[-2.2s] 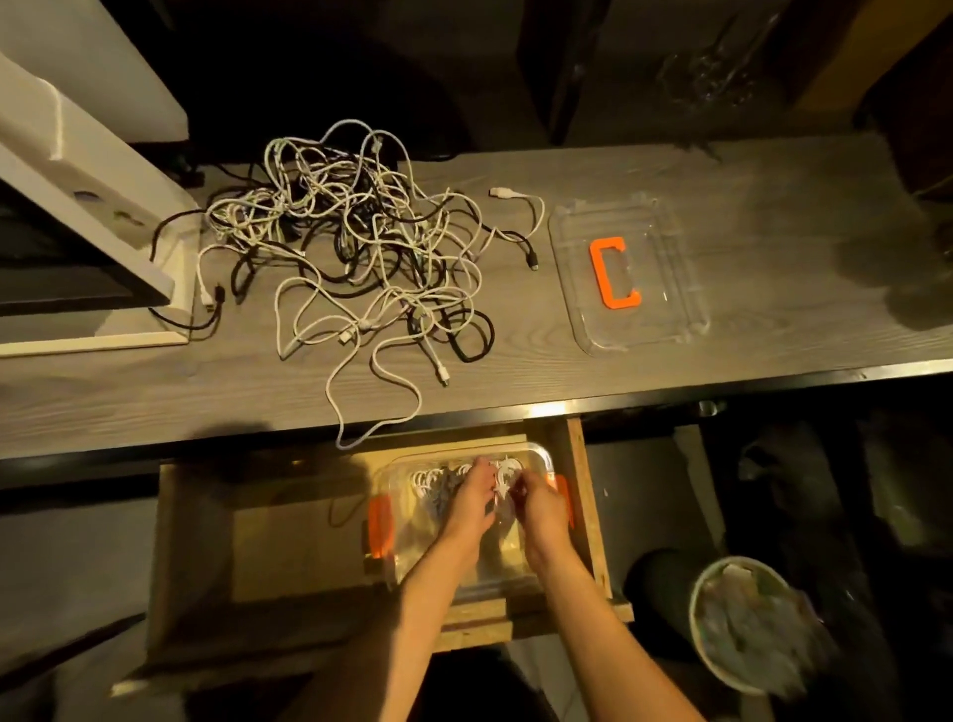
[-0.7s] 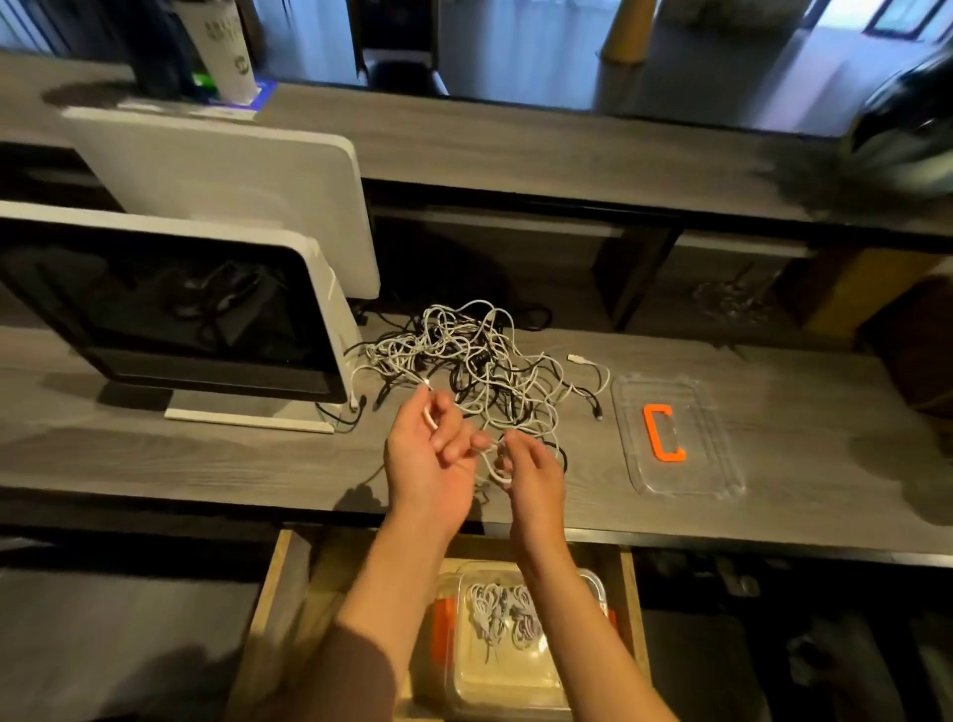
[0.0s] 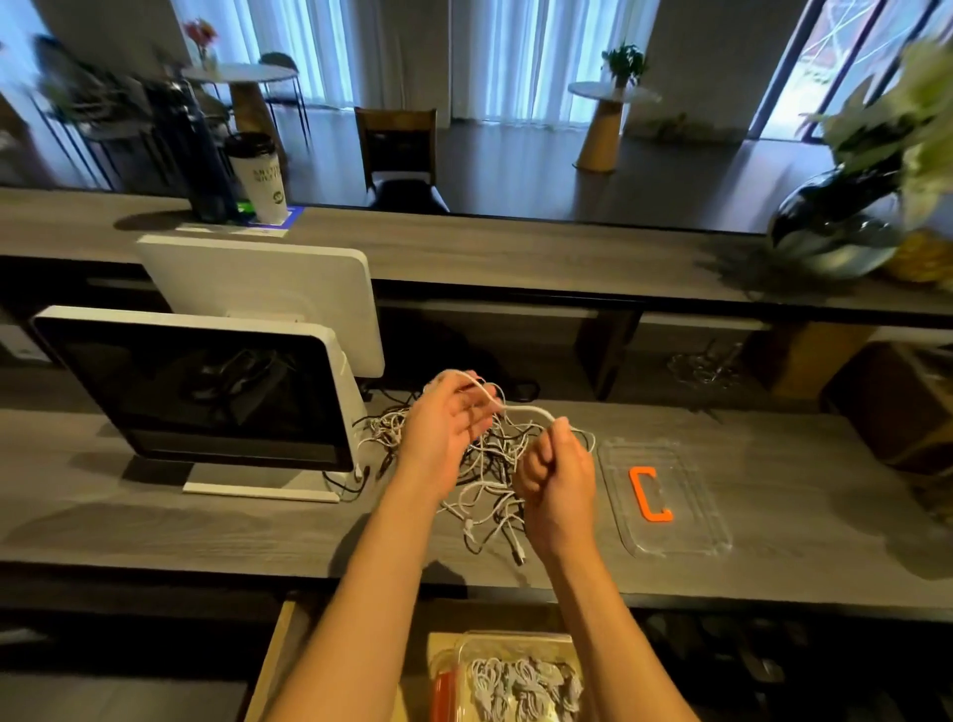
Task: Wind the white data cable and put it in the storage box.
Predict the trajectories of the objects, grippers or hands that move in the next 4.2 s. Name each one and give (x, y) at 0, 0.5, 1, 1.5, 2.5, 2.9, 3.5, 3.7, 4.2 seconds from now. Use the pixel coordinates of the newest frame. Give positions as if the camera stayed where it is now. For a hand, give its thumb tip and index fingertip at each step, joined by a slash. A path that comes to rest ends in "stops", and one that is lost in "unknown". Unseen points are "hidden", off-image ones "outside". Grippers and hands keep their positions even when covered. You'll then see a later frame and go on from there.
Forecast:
white data cable: (509, 409) (519, 436) (501, 453) (503, 445) (485, 474) (495, 466) (443, 475) (465, 482) (490, 474)
left hand: (461, 381)/(484, 385) (476, 455)/(483, 488) (470, 447)/(473, 488) (489, 462)/(483, 511) (484, 437)/(500, 492) (487, 459)/(476, 509) (360, 398)/(387, 421) (464, 425)/(445, 466) (507, 479)/(483, 533)
right hand: (553, 417)/(545, 457) (613, 422)/(583, 435) (555, 427)/(529, 440) (554, 425)/(545, 458) (500, 472)/(488, 485) (508, 483)/(507, 492) (498, 519)/(494, 524) (510, 481)/(503, 493) (506, 464)/(511, 484)

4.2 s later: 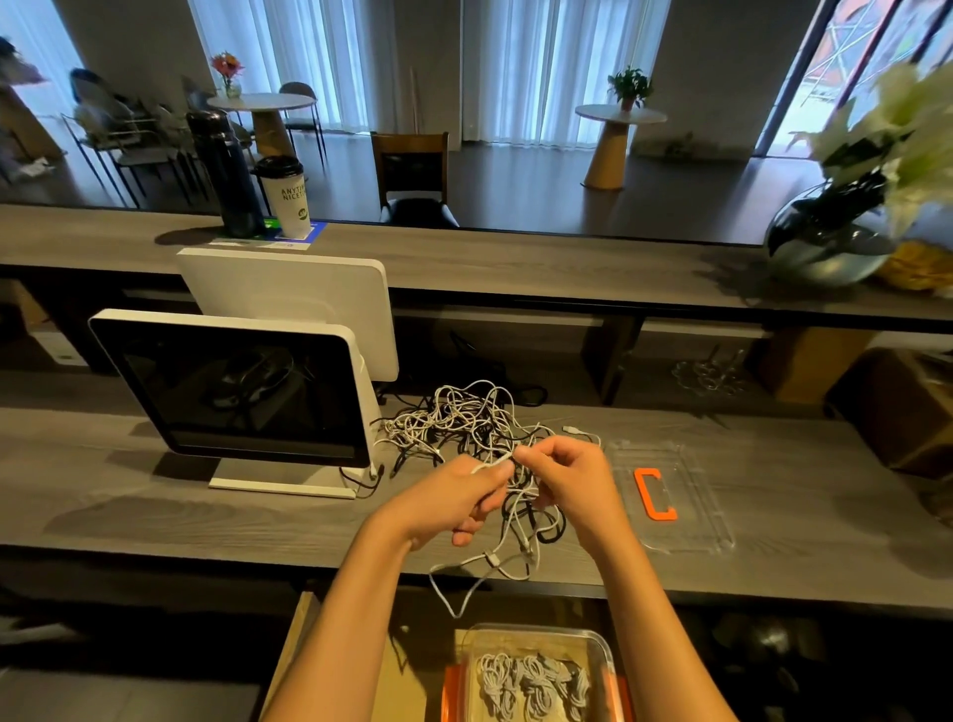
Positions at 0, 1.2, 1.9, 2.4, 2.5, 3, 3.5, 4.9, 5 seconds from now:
white data cable: (499, 464) (501, 470) (399, 443) (509, 491) (507, 472) (425, 425) (482, 468) (497, 501) (497, 485)
left hand: (514, 459)/(492, 507) (531, 486)/(517, 510) (375, 393)/(404, 403) (533, 462)/(527, 517) (535, 482)/(526, 510) (391, 387)/(432, 384) (481, 406)/(487, 465) (525, 459)/(520, 509) (532, 485)/(520, 519)
right hand: (513, 447)/(518, 467) (518, 439)/(513, 453) (520, 469)/(511, 473) (516, 446)/(510, 449) (516, 446)/(511, 448) (515, 455)/(513, 472) (508, 446)/(504, 452) (505, 456)/(505, 460) (510, 455)/(513, 461)

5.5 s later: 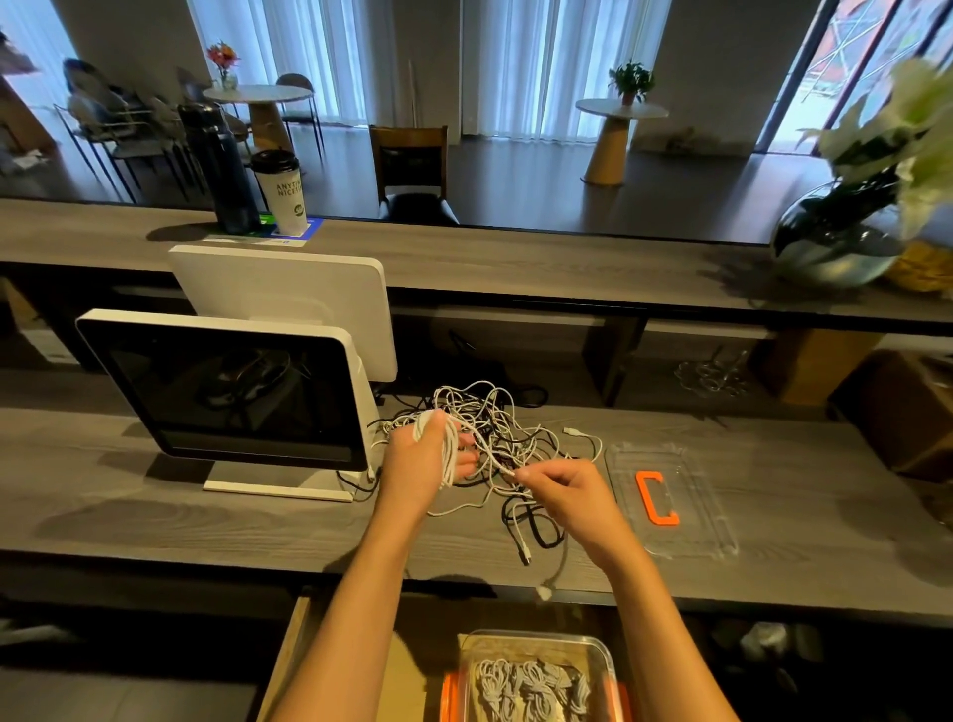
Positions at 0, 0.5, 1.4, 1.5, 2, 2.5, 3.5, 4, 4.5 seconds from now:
white data cable: (444, 444) (417, 434) (507, 441) (530, 446) (529, 447) (524, 486) (511, 490) (488, 439) (484, 475)
left hand: (434, 413)/(464, 431) (405, 403)/(437, 419) (526, 432)/(519, 402) (530, 429)/(525, 413) (521, 434)/(530, 456) (511, 451)/(499, 492) (499, 450)/(492, 496) (459, 421)/(470, 462) (478, 448)/(463, 489)
right hand: (516, 468)/(508, 485) (502, 483)/(497, 493) (539, 418)/(513, 437) (556, 414)/(535, 434) (556, 414)/(533, 444) (559, 431)/(543, 427) (522, 440)/(512, 462) (482, 471)/(470, 497) (498, 467)/(494, 483)

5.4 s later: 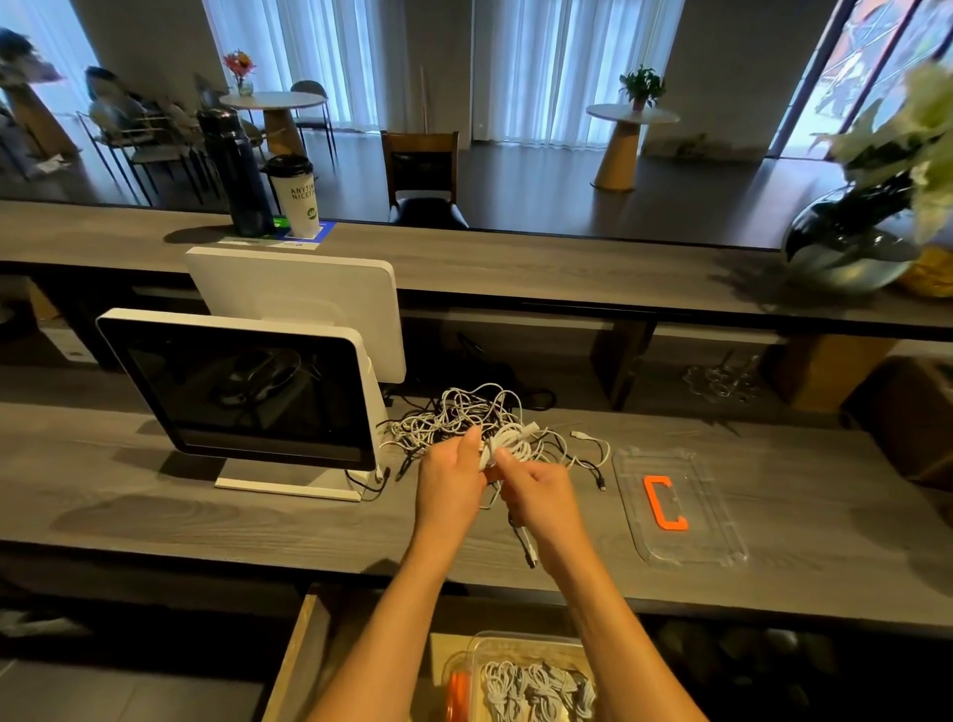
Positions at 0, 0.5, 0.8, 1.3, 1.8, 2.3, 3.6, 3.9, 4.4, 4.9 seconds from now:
left hand: (473, 428)/(482, 471) (463, 428)/(467, 453) (469, 429)/(482, 444) (496, 435)/(504, 431) (491, 432)/(500, 429) (497, 430)/(498, 424) (496, 441)/(520, 436) (500, 443)/(525, 437) (500, 444)/(520, 424) (511, 443)/(522, 419)
right hand: (496, 444)/(478, 486) (502, 486)/(492, 489) (512, 462)/(503, 452) (525, 444)/(518, 431) (529, 440)/(509, 435) (524, 445)/(516, 440) (525, 444)/(516, 429) (530, 442)/(518, 429) (524, 441)/(509, 430) (528, 440)/(523, 430)

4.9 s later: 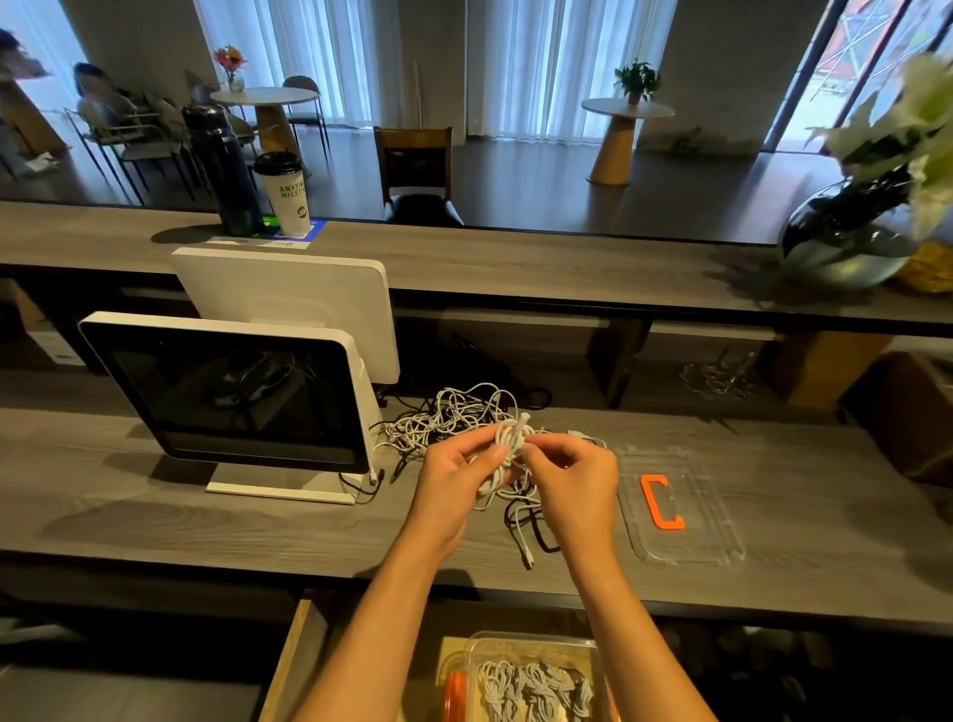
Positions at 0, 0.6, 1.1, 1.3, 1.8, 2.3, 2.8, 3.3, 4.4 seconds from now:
white data cable: (506, 451) (508, 477) (532, 611) (533, 680) (484, 691) stops
white data cable: (518, 529) (518, 529) (518, 529) (518, 529) (518, 529) (518, 529) (507, 525) (502, 501) (505, 443)
left hand: (504, 447)/(516, 423) (505, 470)/(522, 458) (530, 594)/(537, 591) (532, 655)/(542, 652) (523, 634)/(546, 655) (490, 524)/(503, 534) (482, 506)/(510, 522) (497, 463)/(516, 469) (472, 398)/(504, 400)
right hand: (522, 444)/(517, 434) (528, 459)/(517, 465) (548, 588)/(538, 590) (548, 646)/(536, 648) (567, 653)/(539, 655) (538, 537)/(537, 534) (506, 533)/(498, 534) (552, 482)/(532, 487) (535, 475)/(511, 499)

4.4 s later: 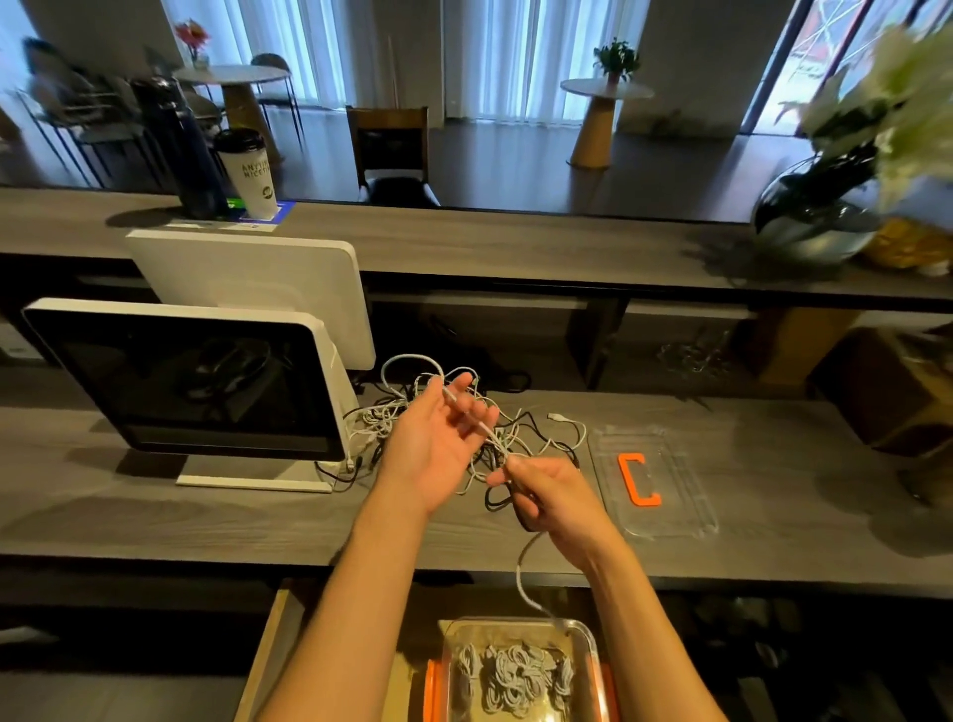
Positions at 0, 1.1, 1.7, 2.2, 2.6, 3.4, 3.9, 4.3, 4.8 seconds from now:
white data cable: (479, 424) (495, 414) (498, 424) (482, 403) (453, 421) (491, 417) (463, 449) (415, 428) (487, 456)
left hand: (443, 379)/(475, 380) (419, 390)/(447, 406) (484, 432)/(526, 481) (425, 379)/(447, 408) (401, 373)/(444, 384) (453, 418)/(476, 438) (452, 407)/(468, 436) (339, 369)/(375, 357) (489, 419)/(500, 491)
right hand: (507, 455)/(483, 479) (557, 414)/(541, 441) (555, 349)/(544, 344) (512, 410)/(471, 434) (479, 434)/(477, 461) (524, 419)/(503, 420) (489, 447)/(465, 489) (484, 468)/(476, 476) (490, 428)/(492, 426)

